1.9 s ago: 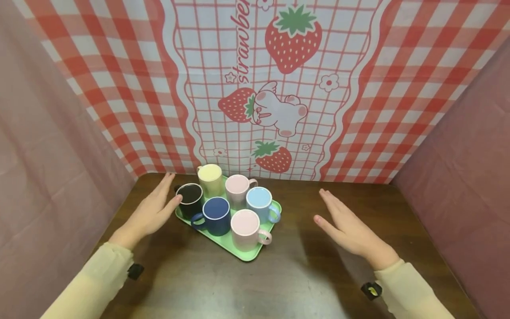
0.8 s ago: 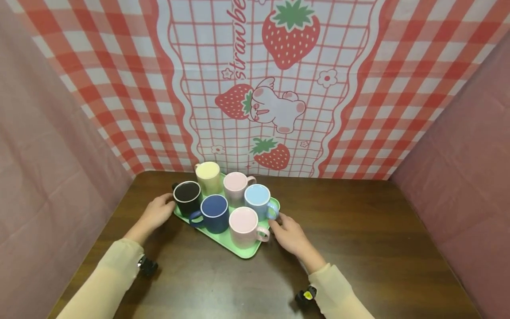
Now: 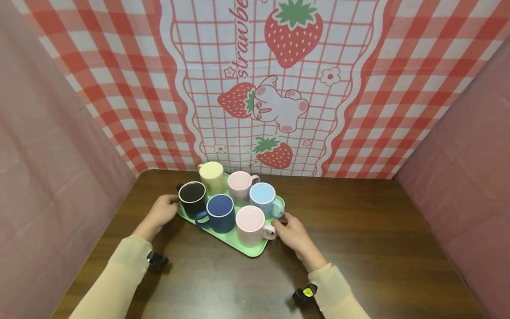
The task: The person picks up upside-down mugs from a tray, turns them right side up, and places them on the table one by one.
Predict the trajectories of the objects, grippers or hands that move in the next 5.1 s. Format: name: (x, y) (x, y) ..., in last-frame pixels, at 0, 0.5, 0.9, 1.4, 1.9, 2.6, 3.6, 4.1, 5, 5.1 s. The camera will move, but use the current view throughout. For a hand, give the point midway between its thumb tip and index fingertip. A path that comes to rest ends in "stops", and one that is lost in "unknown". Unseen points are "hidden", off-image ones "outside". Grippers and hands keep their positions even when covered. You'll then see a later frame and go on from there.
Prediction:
green tray: (231, 215) (243, 219) (256, 220) (266, 221) (272, 223) (273, 227) stops
pink mug: (250, 226) (269, 225) (288, 225) (301, 225) (307, 229) (310, 237) (310, 237) (310, 236) (315, 229) (318, 223)
light blue mug: (262, 199) (274, 197) (288, 195) (295, 195) (300, 197) (304, 201) stops
black mug: (194, 199) (206, 206) (221, 214) (232, 220) (238, 225) (241, 231) stops
navy blue mug: (221, 214) (236, 217) (254, 221) (266, 224) (273, 228) (275, 234) stops
pale yellow mug: (213, 177) (220, 181) (229, 185) (236, 189) (239, 193) stops
pink mug: (240, 187) (249, 189) (261, 189) (268, 190) (272, 194) (275, 199) stops
left hand: (187, 202) (199, 209) (210, 218) (219, 227) (224, 234) (225, 236) (225, 232) (227, 227) stops
right hand: (279, 218) (292, 218) (309, 217) (322, 219) (328, 225) (329, 228) (330, 237) (331, 236) (340, 221) (343, 216)

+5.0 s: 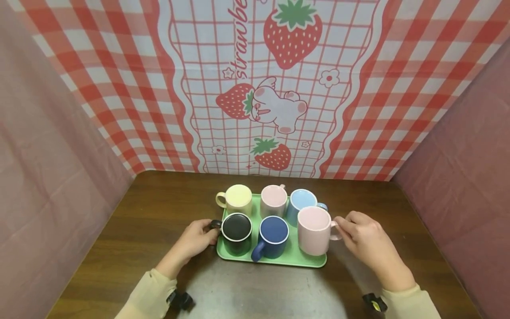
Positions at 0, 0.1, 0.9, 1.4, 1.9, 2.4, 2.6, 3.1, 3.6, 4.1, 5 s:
pink mug: (314, 231) (317, 225) (308, 180) (300, 168) (287, 169) (281, 172) (282, 173) (278, 173) (275, 174) (274, 173) (253, 161)
left hand: (226, 228) (225, 229) (228, 212) (251, 183) (272, 185) (276, 187) (279, 189) (281, 192) (279, 193) (277, 192) (255, 179)
right hand: (339, 223) (342, 218) (334, 183) (304, 185) (286, 193) (277, 194) (277, 196) (276, 197) (274, 198) (272, 200) (284, 194)

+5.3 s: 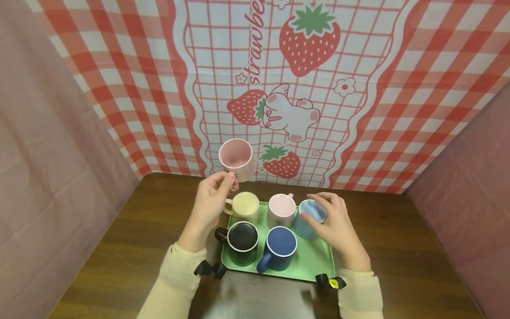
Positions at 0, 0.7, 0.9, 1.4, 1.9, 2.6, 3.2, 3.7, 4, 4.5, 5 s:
pink mug: (237, 159) (199, 161) (192, 164) (183, 174) (184, 176) stops
left hand: (241, 179) (203, 173) (197, 176) (188, 181) (189, 184) (187, 187) (183, 185) stops

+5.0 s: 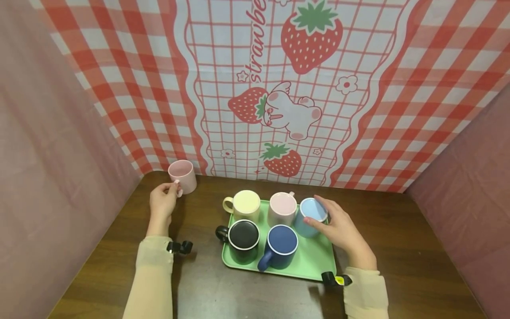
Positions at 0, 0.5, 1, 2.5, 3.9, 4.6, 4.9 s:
light blue mug: (311, 216) (311, 216) (311, 216) (311, 218) (313, 213) (320, 195) (317, 186)
right hand: (313, 207) (317, 211) (323, 214) (337, 221) (338, 211) (348, 198) (343, 193)

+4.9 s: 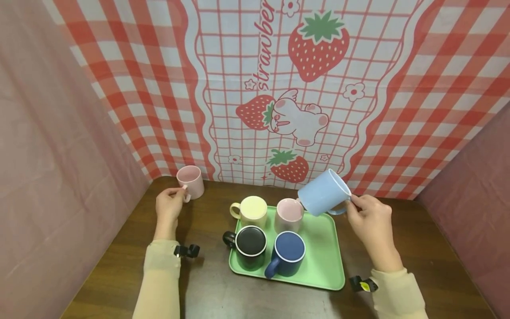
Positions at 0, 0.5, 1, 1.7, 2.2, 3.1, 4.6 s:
light blue mug: (324, 192) (319, 177) (314, 176) (307, 178) (303, 181) (293, 184) (287, 184)
left hand: (189, 189) (192, 182) (220, 178) (260, 186) (283, 197) (291, 204) (289, 208)
right hand: (351, 199) (331, 193) (315, 196) (304, 204) (297, 205) (289, 208) (284, 210)

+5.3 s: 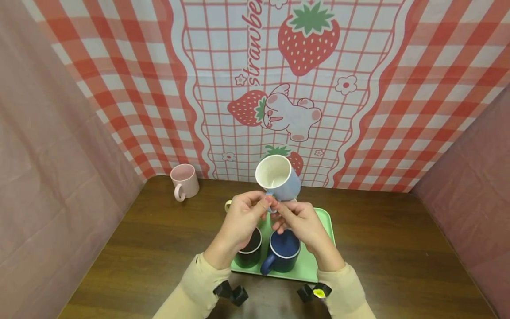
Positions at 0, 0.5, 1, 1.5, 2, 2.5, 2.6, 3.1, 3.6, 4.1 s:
light blue mug: (278, 178) (269, 172) (250, 164) (235, 162) (226, 164) (223, 167) (222, 169) (218, 176) (217, 180) (218, 181)
left hand: (278, 201) (271, 196) (253, 186) (239, 180) (230, 179) (227, 180) (227, 181) (224, 186) stops
right hand: (276, 209) (287, 206) stops

